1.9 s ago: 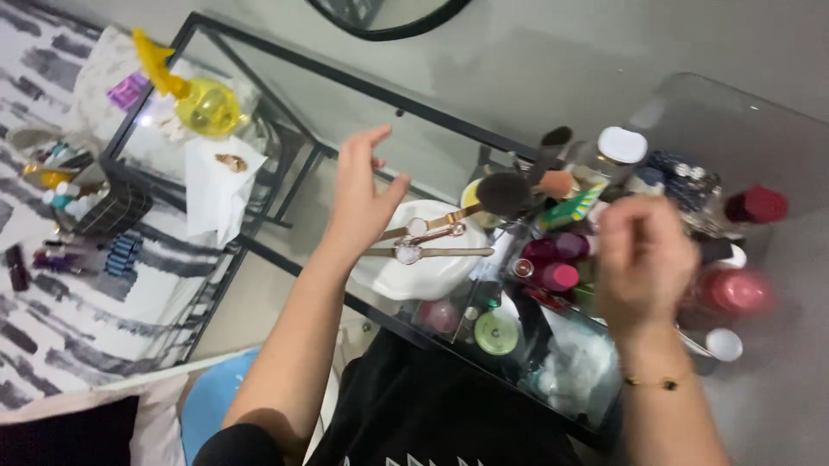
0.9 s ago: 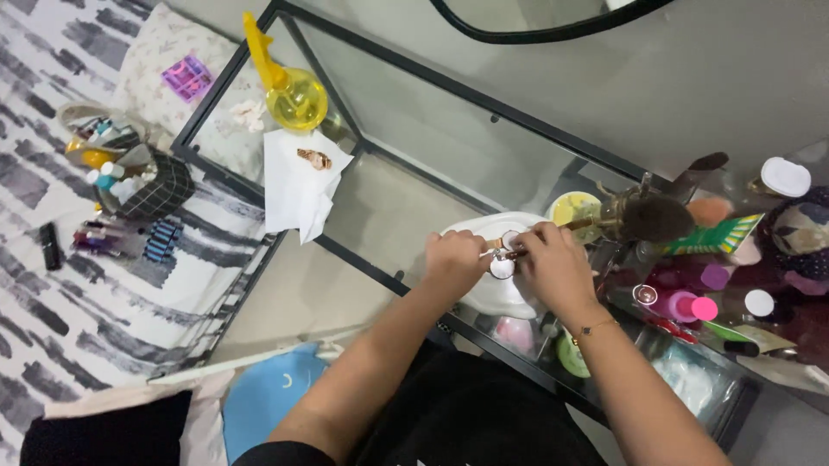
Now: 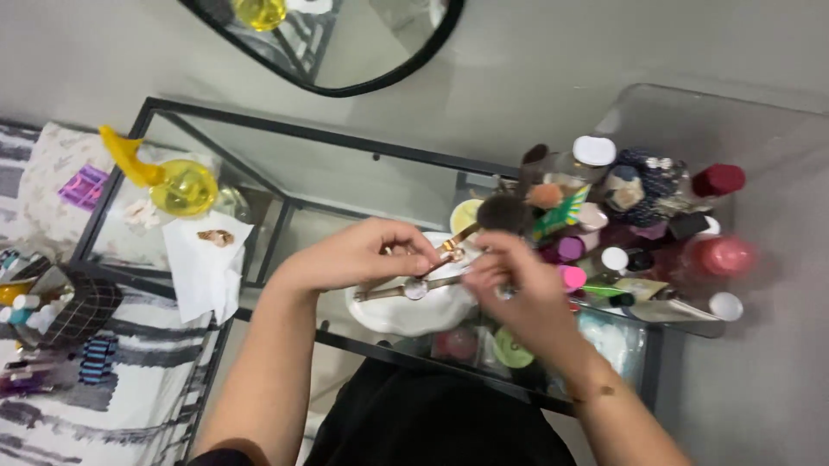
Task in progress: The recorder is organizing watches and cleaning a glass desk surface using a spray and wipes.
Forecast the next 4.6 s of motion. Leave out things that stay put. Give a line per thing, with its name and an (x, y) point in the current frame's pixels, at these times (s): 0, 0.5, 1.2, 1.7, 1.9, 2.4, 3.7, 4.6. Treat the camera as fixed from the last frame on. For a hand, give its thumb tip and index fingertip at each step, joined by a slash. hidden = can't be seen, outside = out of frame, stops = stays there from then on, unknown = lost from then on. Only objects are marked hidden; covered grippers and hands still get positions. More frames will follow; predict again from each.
round watch with rose-gold strap: (440, 249) (440, 249) (440, 249) (440, 249) (440, 249) (440, 249) (440, 249) (408, 246)
slim watch with thin brown strap: (440, 263) (440, 263) (440, 263) (440, 263) (440, 263) (440, 263) (423, 237) (366, 255)
left hand: (426, 267)/(435, 265) (640, 184)/(657, 121) (623, 174)/(630, 133) (625, 176)/(629, 140) (625, 176)/(626, 140) (625, 172)/(629, 137) (376, 273)/(373, 236) (347, 267)/(358, 251)
right hand: (468, 279)/(475, 248) (704, 158)/(708, 145) (666, 152)/(672, 148) (668, 155)/(671, 155) (662, 158)/(666, 158) (656, 157)/(663, 152) (403, 235)/(400, 238) (413, 255)/(406, 238)

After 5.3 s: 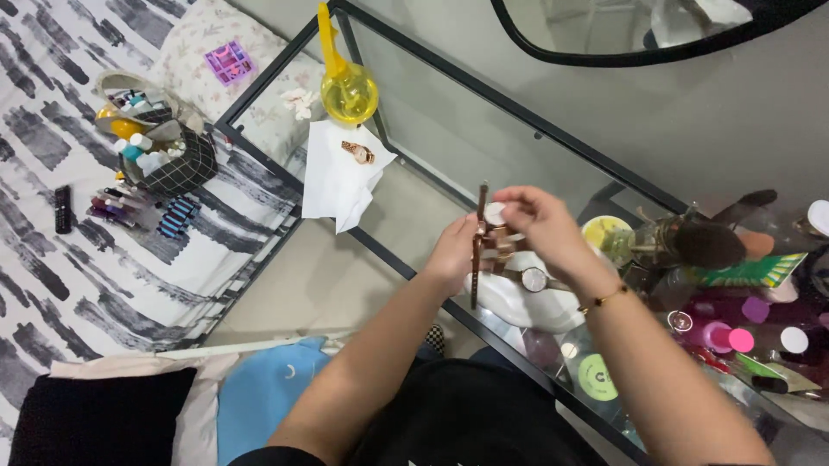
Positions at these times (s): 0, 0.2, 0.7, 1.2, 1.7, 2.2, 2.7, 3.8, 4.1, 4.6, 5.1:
round watch with beige strap: (534, 278) (534, 278) (515, 267) (467, 197) (356, 142) (407, 153) (414, 161) (419, 150) stops
round watch with rose-gold strap: (495, 214) (484, 226) (449, 215) (423, 179) (345, 143) (398, 152) (408, 149) (408, 136) stops
slim watch with thin brown strap: (479, 233) (482, 257) (437, 229) (413, 179) (337, 159) (388, 171) (401, 161) (401, 134) stops
soft crumpled white wipe: (355, 192) (355, 192) (355, 192) (355, 192) (355, 192) hidden hidden (361, 141) (354, 107) (357, 65) (558, 249)
flat white paper towel: (332, 172) (332, 172) (332, 172) (332, 172) (332, 172) (332, 172) (332, 172) (349, 163) (384, 179) (403, 191) (402, 186)
left hand: (474, 216)/(494, 224) (483, 223)/(503, 231) (443, 212)/(452, 224) (416, 175)/(411, 183) (336, 138)/(342, 143) (380, 138)/(386, 151) (386, 144)/(389, 135) (379, 134)/(375, 115) (354, 110)/(334, 65) (377, 90)/(349, 3) (455, 215)/(459, 191)
right hand: (504, 211)/(494, 199) (491, 233)/(498, 209) (517, 285)/(521, 257) (460, 203)/(472, 175) (352, 145)/(349, 121) (398, 149)/(403, 124) (407, 157)/(408, 136) (372, 147)/(400, 110) (396, 151)/(419, 120) (419, 163)/(469, 122) (520, 278)/(545, 256)

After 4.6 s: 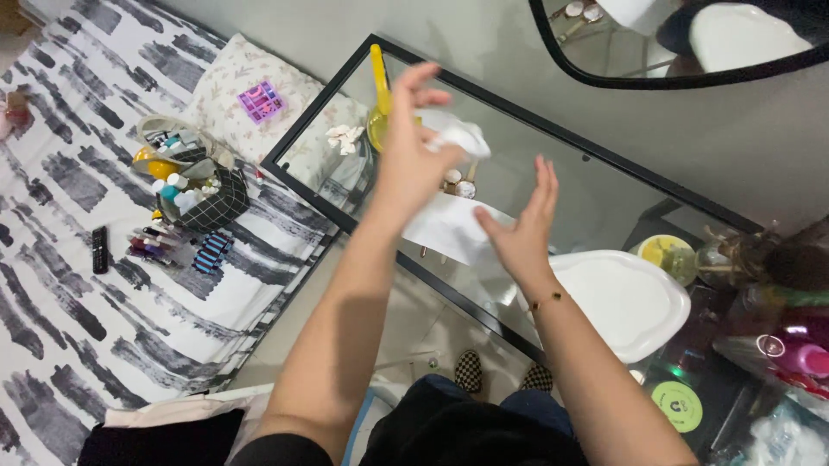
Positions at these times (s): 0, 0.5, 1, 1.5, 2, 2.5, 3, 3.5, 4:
white oval tray: (609, 304) (609, 304) (600, 295) (607, 303) (601, 290) (602, 290) (613, 286) (622, 286) (611, 283)
soft crumpled white wipe: (456, 136) (644, 283) (629, 286) (590, 296) (626, 253) (627, 249) (630, 246) (635, 241) (632, 237)
left hand: (459, 150)/(430, 68) (526, 256)/(526, 230) (537, 269)/(527, 256) (529, 300)/(514, 293) (546, 292)/(525, 270) (552, 284)/(512, 272) (542, 280)/(536, 267) (553, 286)/(552, 263) (554, 280)/(540, 264)
right hand: (488, 209)/(540, 163) (604, 315)/(626, 289) (584, 320)/(611, 286) (574, 381)/(568, 308) (603, 289)/(624, 252) (613, 284)/(625, 251) (613, 282)/(626, 249) (621, 281)/(632, 249) (620, 276)/(627, 245)

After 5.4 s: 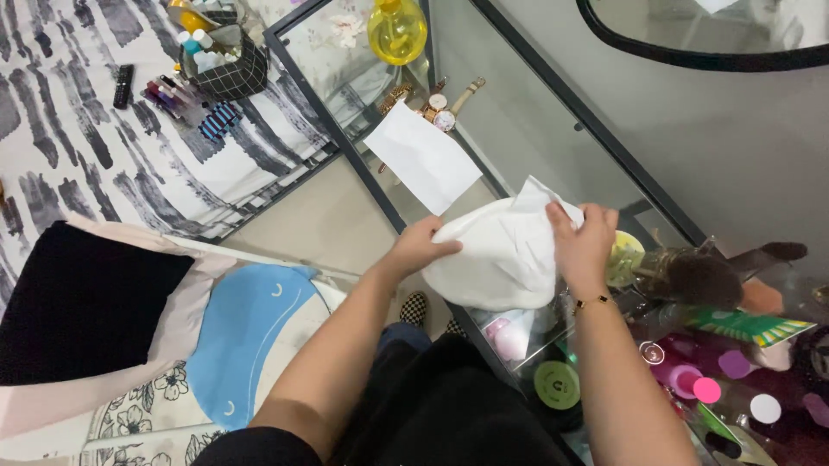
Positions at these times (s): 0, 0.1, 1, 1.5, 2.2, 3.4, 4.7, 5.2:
white oval tray: (499, 254) (496, 250) (499, 235) (488, 241) (477, 219) (426, 211) (371, 150) (391, 124)
soft crumpled white wipe: (538, 227) (538, 217) (463, 176) (510, 136) (534, 227) (616, 216) (457, 229) (487, 209)
left hand: (457, 251)/(448, 236) (462, 246)/(461, 232) (439, 296)/(460, 230) (426, 296)/(448, 230) (422, 238)/(444, 222) (361, 253)/(379, 210) (315, 159)/(326, 154) (324, 112)/(344, 122)
right hand: (549, 208)/(575, 213) (552, 196)/(581, 190) (448, 245)/(450, 185) (496, 204)/(505, 144) (498, 238)/(520, 179) (623, 170)/(579, 141) (443, 157)/(446, 163) (467, 138)/(461, 151)

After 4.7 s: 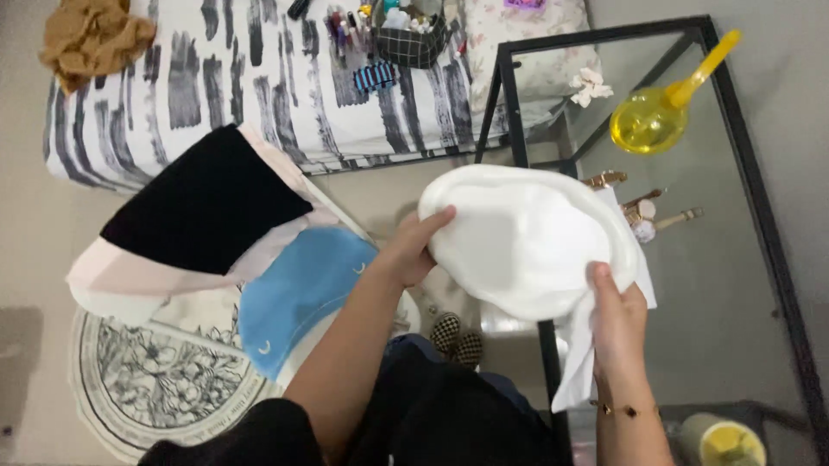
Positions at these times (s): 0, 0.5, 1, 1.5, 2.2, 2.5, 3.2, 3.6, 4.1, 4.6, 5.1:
white oval tray: (528, 241) (551, 225) (515, 113) (403, 47) (356, 138) (335, 160) (334, 146) (357, 96) stops
soft crumpled white wipe: (578, 349) (622, 344) (606, 176) (542, 58) (415, 132) (372, 159) (360, 133) (402, 70) (559, 4) (683, 192) (656, 232)
flat white paper towel: (639, 265) (639, 265) (639, 265) (639, 265) (639, 265) (639, 265) (639, 265) (639, 265) (639, 265) (639, 265) (718, 201)
left hand: (450, 211)/(456, 200) (484, 168)/(491, 176) (451, 85)/(452, 88) (383, 62)/(383, 68) (367, 154)/(367, 162) (344, 173)/(347, 179) (346, 160)/(353, 178) (401, 46)/(406, 56) outside (644, 86)/(646, 97) (643, 172)/(664, 161)
right hand: (596, 268)/(586, 264) (633, 258)/(609, 258) (641, 120)/(604, 133) (553, 22)/(541, 27) (405, 116)/(401, 116) (376, 137)/(365, 146) (369, 112)/(357, 119) (415, 40)/(403, 48) outside (720, 193)/(728, 193) (672, 223)/(685, 222)

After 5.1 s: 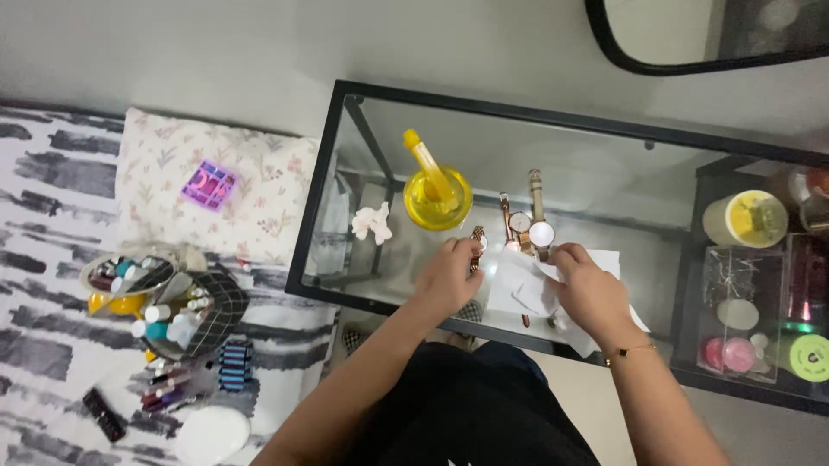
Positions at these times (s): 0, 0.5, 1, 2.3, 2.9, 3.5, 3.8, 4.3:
round watch with beige strap: (541, 233) (541, 233) (522, 233) (497, 251) (428, 257) (347, 252) (253, 269) (159, 303)
round watch with rose-gold strap: (519, 223) (519, 223) (500, 220) (471, 252) (414, 259) (334, 248) (246, 256) (171, 319)
slim watch with thin brown strap: (509, 236) (509, 236) (495, 246) (462, 271) (398, 259) (307, 252) (209, 264) (135, 333)
gold metal link watch: (478, 245) (478, 245) (476, 235) (449, 274) (381, 260) (290, 258) (201, 262) (147, 350)
soft crumpled white wipe: (551, 298) (637, 232) (584, 313) (529, 339) (465, 350) (452, 298) (375, 297) (237, 334)
flat white paper towel: (570, 274) (673, 257) (647, 255) (647, 255) (647, 255) (647, 255) (647, 255) hidden
left hand: (480, 274)/(479, 247) (486, 263)/(457, 221) (475, 253)/(462, 234) (485, 268)/(480, 263) (428, 264)/(434, 254) (349, 257)/(348, 245) (277, 263)/(276, 239) (207, 340)/(187, 342)
right hand: (548, 279)/(551, 261) (640, 246)/(641, 217) (499, 277)/(527, 275) (488, 295)/(490, 299) (444, 308)/(443, 286) (466, 279)/(454, 258) (337, 214)/(332, 274) (186, 299)/(192, 310)

